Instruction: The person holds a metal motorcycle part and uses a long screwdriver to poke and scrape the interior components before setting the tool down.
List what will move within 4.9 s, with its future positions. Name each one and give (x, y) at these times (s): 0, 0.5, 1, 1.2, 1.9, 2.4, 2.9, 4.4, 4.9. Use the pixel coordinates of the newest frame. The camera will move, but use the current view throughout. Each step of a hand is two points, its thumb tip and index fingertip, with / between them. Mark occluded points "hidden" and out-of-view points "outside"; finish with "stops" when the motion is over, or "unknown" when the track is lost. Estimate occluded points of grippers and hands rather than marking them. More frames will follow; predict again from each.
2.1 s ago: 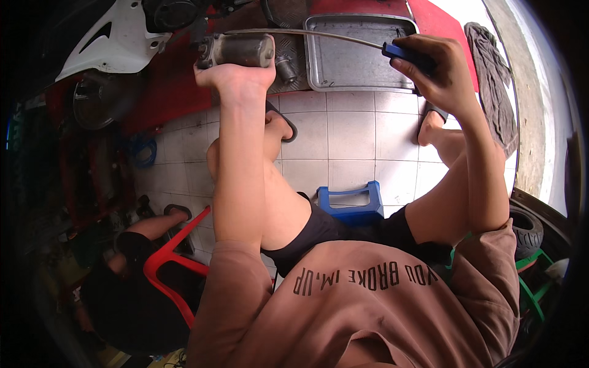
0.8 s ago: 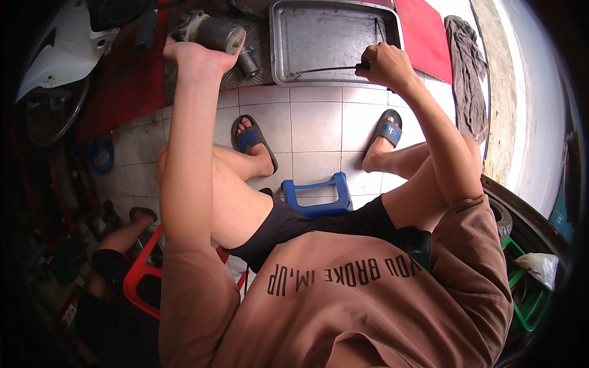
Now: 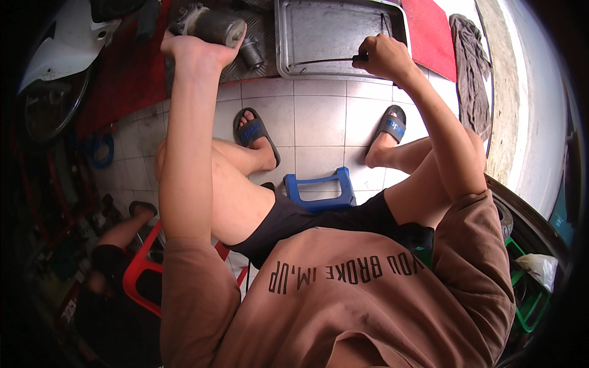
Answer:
long blue-handled screwdriver: (340, 60) (339, 60) (341, 61) (341, 62) (340, 60) (339, 60) (345, 54) (277, 47) (283, 43)
right hand: (357, 63)/(365, 55) (359, 61)/(365, 53) (360, 62)/(367, 53) (361, 63)/(369, 54) (360, 62)/(368, 53) (358, 60)/(367, 52) (365, 57)/(373, 51) (298, 60)/(300, 55) (306, 54)/(309, 51)

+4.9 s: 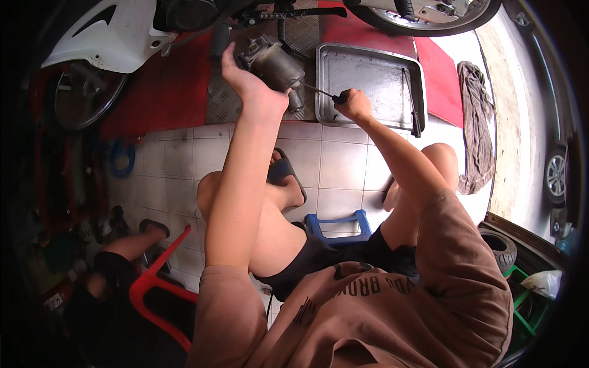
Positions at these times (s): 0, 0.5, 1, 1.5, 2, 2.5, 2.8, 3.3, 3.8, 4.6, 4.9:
cylindrical metal starter motor: (272, 64) (301, 67) (342, 113) (368, 134) (376, 131) (377, 133) (375, 133) (321, 96) (286, 96) stops
long blue-handled screwdriver: (318, 90) (377, 93) (383, 69) (369, 67) (378, 72) (380, 75) (381, 77) (377, 99) (362, 120) stops
left hand: (232, 46)/(259, 39) (277, 44)/(299, 46) (325, 80)/(348, 92) (363, 94)/(373, 103) (375, 93)/(378, 101) (375, 98)/(384, 106) (365, 95)/(378, 103) (298, 70)/(324, 71) (252, 77)/(282, 69) (258, 76)/(287, 71) (258, 74)/(283, 69)
right hand: (338, 103)/(341, 100) (406, 124)/(409, 116) (393, 132)/(392, 130) (380, 126)/(381, 119) (386, 123)/(387, 119) (385, 124)/(388, 116) (389, 124)/(390, 116) (408, 134)/(414, 151) (402, 150)/(412, 160) (402, 150)/(406, 153) (400, 151)/(405, 154)

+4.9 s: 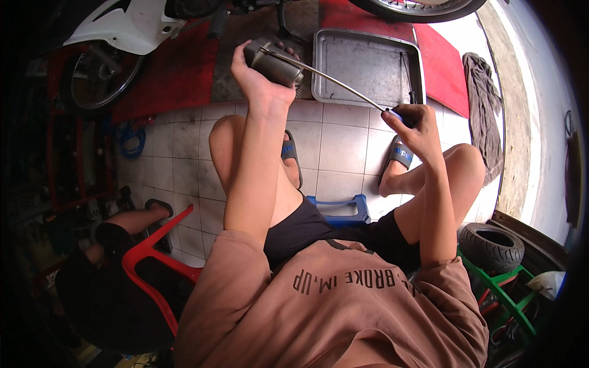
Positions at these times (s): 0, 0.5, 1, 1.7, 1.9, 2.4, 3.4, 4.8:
left hand: (246, 45)/(268, 41) (241, 45)/(260, 43) (242, 46)/(265, 41) (238, 48)/(261, 42) (240, 48)/(262, 43) (234, 45)/(260, 46) (232, 46)/(257, 47) (236, 51)/(262, 51)
right hand: (384, 115)/(392, 121) (385, 114)/(398, 125) (381, 120)/(391, 129) (382, 121)/(389, 108) (383, 121)/(390, 111) (381, 115)/(389, 105) (383, 111)/(390, 105) (383, 113)/(390, 111)

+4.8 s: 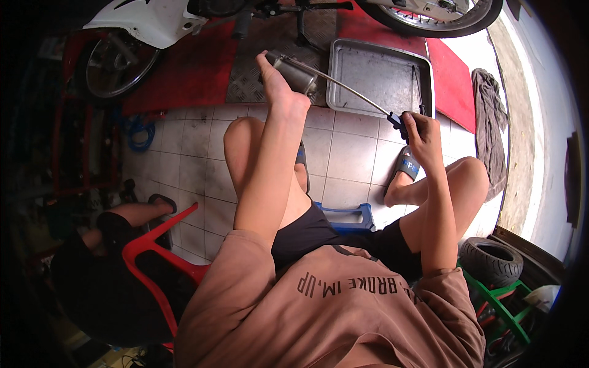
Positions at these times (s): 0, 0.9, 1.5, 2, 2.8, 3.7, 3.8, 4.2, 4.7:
cylindrical metal starter motor: (292, 76) (293, 75) (293, 76) (292, 76) (292, 76) (288, 82) (292, 83) (303, 73) (335, 78)
long blue-handled screwdriver: (352, 91) (354, 92) (355, 93) (354, 93) (355, 93) (356, 98) (355, 102) (359, 97) (372, 116)
left hand: (257, 53)/(282, 55) (260, 53)/(284, 56) (260, 54)/(285, 55) (258, 54)/(284, 54) (260, 55)/(283, 51) (258, 57)/(277, 60) (261, 57)/(279, 60) (277, 49)/(288, 55) (315, 55)/(320, 64)
right hand: (394, 123)/(401, 122) (392, 125)/(399, 121) (393, 121)/(403, 118) (391, 130)/(403, 122) (396, 116)/(404, 119) (398, 124)/(404, 125) (399, 121)/(402, 129) (392, 123)/(394, 131) (392, 158)/(393, 164)

